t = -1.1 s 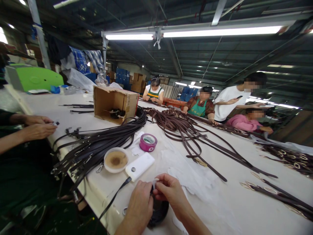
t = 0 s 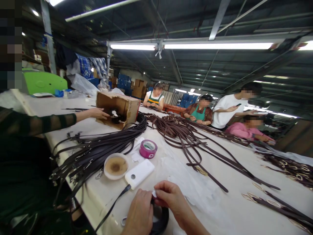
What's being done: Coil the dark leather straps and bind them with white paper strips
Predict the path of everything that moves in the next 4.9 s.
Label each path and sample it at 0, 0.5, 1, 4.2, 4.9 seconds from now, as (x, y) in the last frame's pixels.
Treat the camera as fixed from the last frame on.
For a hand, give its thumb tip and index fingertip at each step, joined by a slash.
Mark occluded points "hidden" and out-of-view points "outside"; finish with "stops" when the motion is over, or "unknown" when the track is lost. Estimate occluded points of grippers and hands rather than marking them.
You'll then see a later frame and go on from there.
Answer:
dark leather strap with metal clasps: (159, 219) (161, 215) (162, 210) (164, 213) (160, 215)
white paper strip: (155, 194) (156, 190) (158, 187) (158, 191) (156, 196)

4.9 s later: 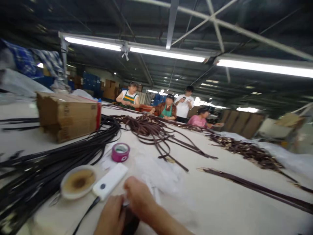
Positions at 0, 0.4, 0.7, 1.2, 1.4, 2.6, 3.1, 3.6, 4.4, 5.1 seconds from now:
dark leather strap with metal clasps: (130, 221) (129, 227) (126, 232) (135, 229) (138, 232) outside (136, 213) (134, 203) (126, 229) (129, 231)
white paper strip: (126, 203) (125, 206) (121, 203) (131, 204) (132, 204) hidden (131, 200) (129, 200) (127, 200) (128, 195)
left hand: (119, 211)/(125, 210) (117, 216)/(126, 209) (119, 213)/(125, 210) (128, 208)/(132, 219) (131, 209)/(135, 213) unknown
right hand: (125, 197)/(124, 197) (128, 198)/(125, 203) (124, 196)/(123, 207) (131, 191)/(132, 203) (134, 185)/(135, 196) (129, 203)/(122, 215) (143, 182)/(136, 169) (137, 202)/(132, 187) (138, 206)/(131, 199) (129, 197)/(130, 203)

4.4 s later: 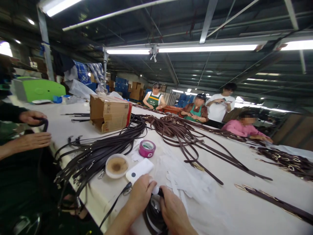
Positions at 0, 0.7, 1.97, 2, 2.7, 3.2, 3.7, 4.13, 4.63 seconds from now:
dark leather strap with metal clasps: (156, 214) (159, 216) (161, 213) (162, 212) (165, 210) (152, 193) (158, 187) (162, 203) (175, 233)
white paper strip: (156, 189) (157, 185) (157, 191) (157, 190) (165, 187) (176, 192) (175, 192) stops
left hand: (154, 181)/(154, 188) (154, 178)/(154, 190) (154, 199)/(156, 194) (154, 199)/(156, 194) (159, 192)/(166, 185) (150, 174)/(151, 173) (150, 173)/(153, 173) (151, 193)/(150, 188) outside
right hand: (165, 198)/(159, 190) (158, 187)/(158, 193) (163, 192)/(160, 194) (162, 191)/(160, 197) (167, 178)/(166, 185) (181, 173)/(177, 179) (181, 179)/(175, 175) (171, 196)/(168, 184) unknown

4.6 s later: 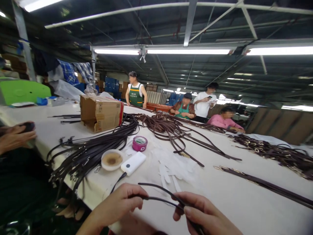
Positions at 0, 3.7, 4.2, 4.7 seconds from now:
dark leather strap with metal clasps: (161, 199) outside outside outside
left hand: (141, 204)/(149, 204) outside outside outside

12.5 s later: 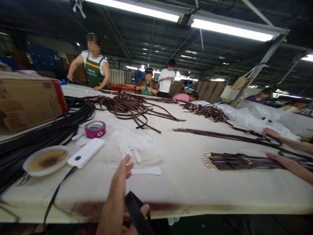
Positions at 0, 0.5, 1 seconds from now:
dark leather strap with metal clasps: (138, 213) (154, 222) (157, 221)
left hand: (140, 198)/(129, 167) (139, 205)/(146, 203) (149, 209)/(155, 191)

